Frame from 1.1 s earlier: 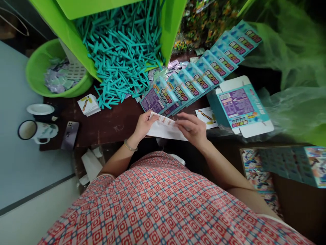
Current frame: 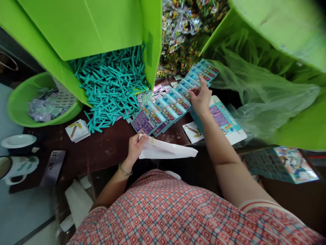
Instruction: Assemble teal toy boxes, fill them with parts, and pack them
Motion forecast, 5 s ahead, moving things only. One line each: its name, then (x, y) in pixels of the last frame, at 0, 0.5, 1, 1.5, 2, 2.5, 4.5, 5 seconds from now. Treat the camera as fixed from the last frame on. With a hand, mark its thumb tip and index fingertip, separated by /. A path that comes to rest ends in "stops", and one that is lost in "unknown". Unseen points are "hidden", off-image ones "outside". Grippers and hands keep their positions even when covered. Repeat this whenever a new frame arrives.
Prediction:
white sticker backing sheet: (166, 149) (167, 150) (160, 144) (165, 149) (165, 149) (165, 145) (123, 146) (48, 147)
left hand: (147, 136)/(145, 143) (152, 135)/(149, 141) (155, 134)/(156, 139) (159, 136)/(157, 142) (153, 138)/(150, 144) (154, 136)/(155, 139) (94, 141)/(93, 148) (4, 167)/(16, 171)
right hand: (188, 92)/(194, 79) (197, 84)/(200, 80) (163, 138)/(159, 138) (170, 138)/(168, 132) (198, 76)/(203, 69) unknown

